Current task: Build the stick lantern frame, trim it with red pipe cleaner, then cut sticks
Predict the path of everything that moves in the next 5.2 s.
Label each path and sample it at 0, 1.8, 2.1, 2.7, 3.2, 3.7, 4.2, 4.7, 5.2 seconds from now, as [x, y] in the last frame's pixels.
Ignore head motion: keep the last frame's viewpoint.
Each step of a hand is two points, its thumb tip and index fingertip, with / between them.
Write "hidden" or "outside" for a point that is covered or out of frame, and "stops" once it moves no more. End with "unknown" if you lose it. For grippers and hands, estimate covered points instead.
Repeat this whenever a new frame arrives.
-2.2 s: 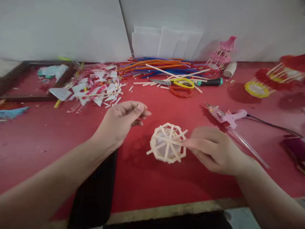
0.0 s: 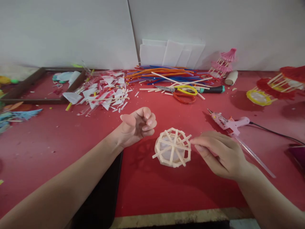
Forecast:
wooden stick lantern frame: [173, 148] [173, 148] [173, 148] [173, 148] [173, 148] [173, 148] [167, 134] stops
pink hot glue gun: [228, 123] [228, 123] [228, 123] [228, 123] [228, 123] [244, 106] [233, 138] [226, 145] [229, 151]
left hand: [123, 115]/[146, 122] [162, 93]/[171, 75] [163, 96]/[172, 78] [140, 89]/[141, 90] [118, 102]/[122, 106] [188, 179]/[161, 124] [160, 146]/[152, 121] [169, 116]/[178, 118] [170, 133]/[179, 133]
right hand: [199, 148]/[192, 146] [160, 104]/[149, 102] [162, 100]/[152, 88] [170, 82]/[165, 76] [245, 130]/[229, 118] [236, 114]/[235, 114] [225, 143]/[220, 133] [220, 148]/[212, 140] [223, 153]/[214, 144]

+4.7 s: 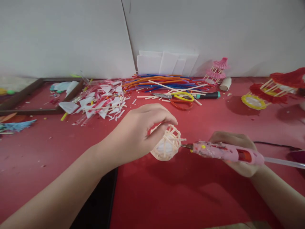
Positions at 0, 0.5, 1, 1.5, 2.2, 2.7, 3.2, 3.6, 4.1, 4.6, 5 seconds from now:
pink hot glue gun: [226, 152] [227, 158] [227, 157] [223, 159] [219, 159] [220, 160] [220, 160] [220, 160] [219, 161] [221, 162] [223, 161]
left hand: [166, 124]/[175, 126] [168, 141]/[178, 141] [171, 145]/[178, 148] [170, 144]/[175, 148] [171, 145]/[176, 147] [172, 143]/[175, 146] [172, 143]/[176, 145] [172, 141]/[176, 144] [171, 140]/[176, 137] [173, 140]/[176, 133] [185, 146]/[168, 123]
right hand: [221, 155]/[211, 147] [223, 161]/[213, 151] [221, 159]/[212, 152] [221, 159]/[211, 152] [218, 159]/[211, 151] [219, 158]/[213, 152] [219, 158]/[213, 154] [218, 158]/[213, 153] [218, 160]/[212, 154] [220, 162]/[213, 153] [223, 160]/[215, 152]

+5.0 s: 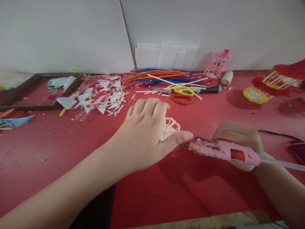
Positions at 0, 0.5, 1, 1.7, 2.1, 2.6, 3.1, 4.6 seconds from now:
pink hot glue gun: [223, 151] [227, 142] [226, 141] [226, 135] [229, 140] [231, 145] [230, 149] [227, 150]
left hand: [185, 139]/[167, 117] [152, 140]/[158, 126] [144, 137]/[152, 125] [177, 147]/[172, 117] [164, 147]/[180, 121] [172, 137]/[182, 125] [175, 136]/[179, 139] [175, 135]/[179, 138]
right hand: [223, 153]/[214, 145] [226, 143]/[223, 140] [224, 142]/[222, 139] [224, 137]/[222, 134] [226, 142]/[223, 137] [227, 146]/[222, 142] [223, 149]/[218, 145] [223, 150]/[218, 144]

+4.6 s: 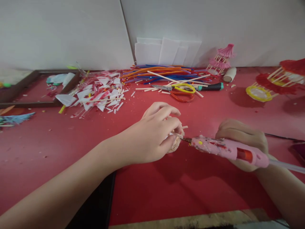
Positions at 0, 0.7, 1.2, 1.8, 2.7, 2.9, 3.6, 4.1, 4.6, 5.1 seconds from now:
wooden stick lantern frame: [169, 135] [169, 135] [169, 134] [169, 134] [167, 137] [169, 138] [174, 142] stops
pink hot glue gun: [227, 149] [228, 150] [223, 151] [227, 150] [213, 112] [223, 107] [228, 107] stops
left hand: [175, 134]/[179, 137] [176, 134]/[179, 138] [174, 128]/[177, 126] [173, 126]/[173, 120] [165, 155]/[162, 120] [174, 161]/[158, 123] [169, 203]/[160, 141] [152, 180]/[159, 140] [160, 177]/[160, 143] [143, 128]/[143, 122]
right hand: [223, 149]/[219, 143] [223, 149]/[219, 143] [222, 154]/[216, 145] [225, 151]/[219, 143] [223, 118]/[215, 106] [233, 113]/[224, 104] [202, 138]/[192, 133] [201, 144]/[191, 139] [201, 143]/[191, 140] [203, 132]/[204, 130]

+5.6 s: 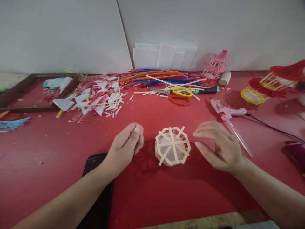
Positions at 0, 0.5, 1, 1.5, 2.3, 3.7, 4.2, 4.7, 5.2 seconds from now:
wooden stick lantern frame: [173, 146] [174, 148] [178, 154] [180, 159] [177, 150] [173, 138] [176, 142] [180, 147] [178, 147]
left hand: [138, 126]/[138, 142] [161, 158]/[160, 133] [164, 155]/[172, 141] [170, 166]/[178, 149] [164, 154]/[166, 140] [161, 148]/[160, 142] [163, 151]/[162, 141] [168, 156]/[166, 145] [164, 153]/[164, 141]
right hand: [198, 144]/[194, 137] [194, 141]/[188, 132] [198, 152]/[190, 146] [200, 160]/[192, 159] [213, 150]/[215, 149] [202, 132]/[202, 134] [201, 132]/[200, 131] [193, 145]/[189, 141] [210, 130]/[210, 134]

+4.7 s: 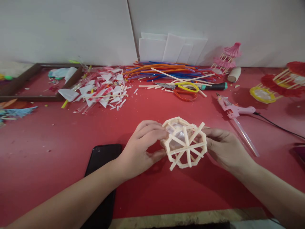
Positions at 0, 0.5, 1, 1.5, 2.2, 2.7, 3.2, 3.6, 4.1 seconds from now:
wooden stick lantern frame: [184, 142] [183, 142] [177, 131] [182, 138] [173, 126] [183, 146] [174, 132] [170, 127] [167, 119]
left hand: [172, 151]/[171, 140] [168, 147]/[169, 135] [162, 140]/[162, 132] [166, 145]/[164, 131] [161, 137]/[156, 125] [166, 149]/[167, 134] [161, 141]/[161, 126] [162, 138]/[158, 121] [163, 128]/[156, 119]
right hand: [198, 141]/[194, 137] [218, 126]/[217, 130] [196, 140]/[197, 145] [199, 158]/[192, 157] [205, 128]/[206, 136] [175, 93]/[182, 110] [171, 92]/[167, 84] [230, 110]/[221, 104] [242, 98]/[240, 97]

